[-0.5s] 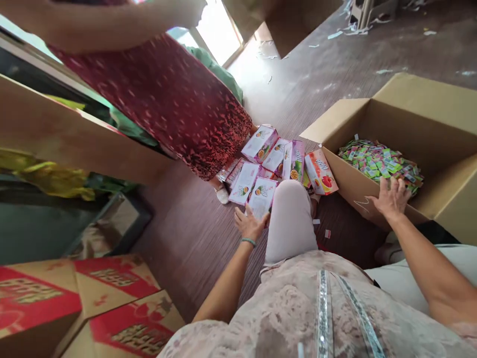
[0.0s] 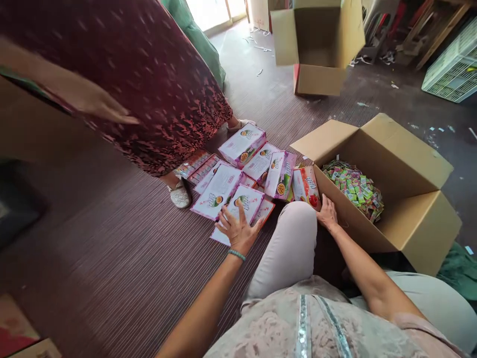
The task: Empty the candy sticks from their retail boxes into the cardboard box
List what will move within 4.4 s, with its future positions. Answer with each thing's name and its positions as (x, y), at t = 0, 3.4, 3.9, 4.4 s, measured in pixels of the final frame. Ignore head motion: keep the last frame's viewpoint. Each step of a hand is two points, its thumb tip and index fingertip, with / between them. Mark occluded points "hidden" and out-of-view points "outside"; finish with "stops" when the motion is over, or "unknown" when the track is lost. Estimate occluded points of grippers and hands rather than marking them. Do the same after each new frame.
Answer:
purple passion fruit candy box: (280, 175) (250, 209) (246, 209) (240, 200)
red and white candy box: (306, 187) hidden hidden (257, 214)
white and purple candy box: (240, 214) hidden (225, 233) (222, 224)
left hand: (262, 216)/(239, 201) (225, 209)/(221, 201) (230, 230)/(253, 222) (224, 222)/(238, 217)

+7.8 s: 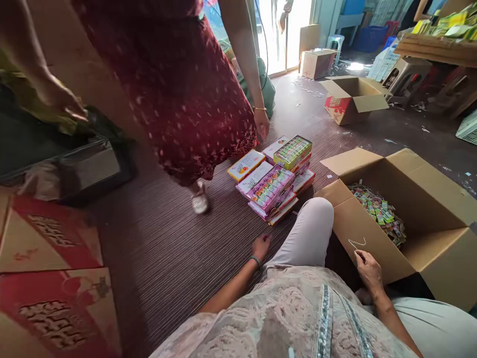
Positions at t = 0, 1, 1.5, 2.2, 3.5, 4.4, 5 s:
left hand: (275, 229)/(274, 228) (292, 167)/(288, 151) (281, 149)/(275, 151) (324, 209)/(325, 199) (347, 227)/(349, 219) (347, 225)/(349, 217) (348, 183)/(339, 172)
right hand: (355, 252)/(354, 256) (336, 235)/(332, 240) (327, 179)/(322, 184) (330, 196)/(327, 196) (390, 230)/(382, 231) (363, 234)/(375, 229) (368, 238)/(373, 240)

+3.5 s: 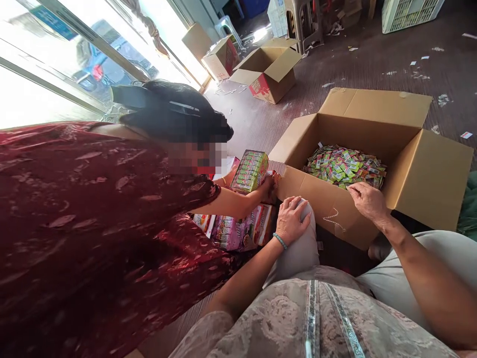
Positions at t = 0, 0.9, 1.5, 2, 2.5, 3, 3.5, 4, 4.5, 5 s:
large brown cardboard box: (361, 169) (361, 169) (362, 165) (364, 165) (363, 164) (365, 163) (365, 164) (365, 162) (364, 161) (362, 159)
left hand: (308, 214)/(307, 203) (309, 211)/(308, 201) (301, 159)/(288, 154) (295, 158)/(287, 157) (296, 158)/(287, 155) stops
right hand: (349, 188)/(346, 190) (337, 200)/(346, 187) (346, 199)/(352, 197) stops

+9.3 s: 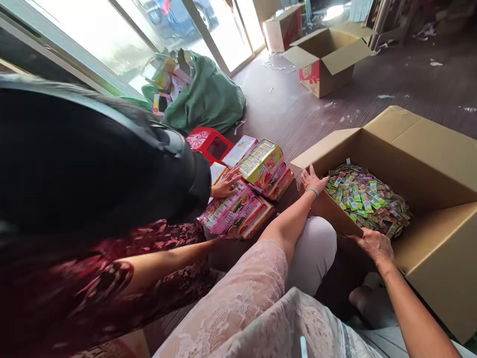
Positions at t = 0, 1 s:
large brown cardboard box: (384, 199) (394, 223)
purple passion fruit candy box: (227, 211) (260, 208)
left hand: (325, 178)/(315, 170) (270, 216)/(252, 202)
right hand: (351, 235)/(358, 235) (354, 258)/(356, 251)

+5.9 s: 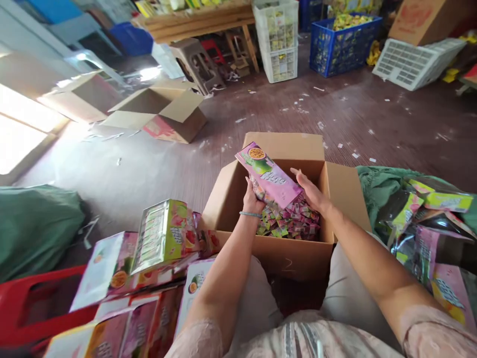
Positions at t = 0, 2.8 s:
purple passion fruit candy box: (268, 174) (311, 212)
left hand: (252, 176)/(260, 173) (216, 263)/(220, 254)
right hand: (291, 181)/(285, 170) (321, 226)/(329, 218)

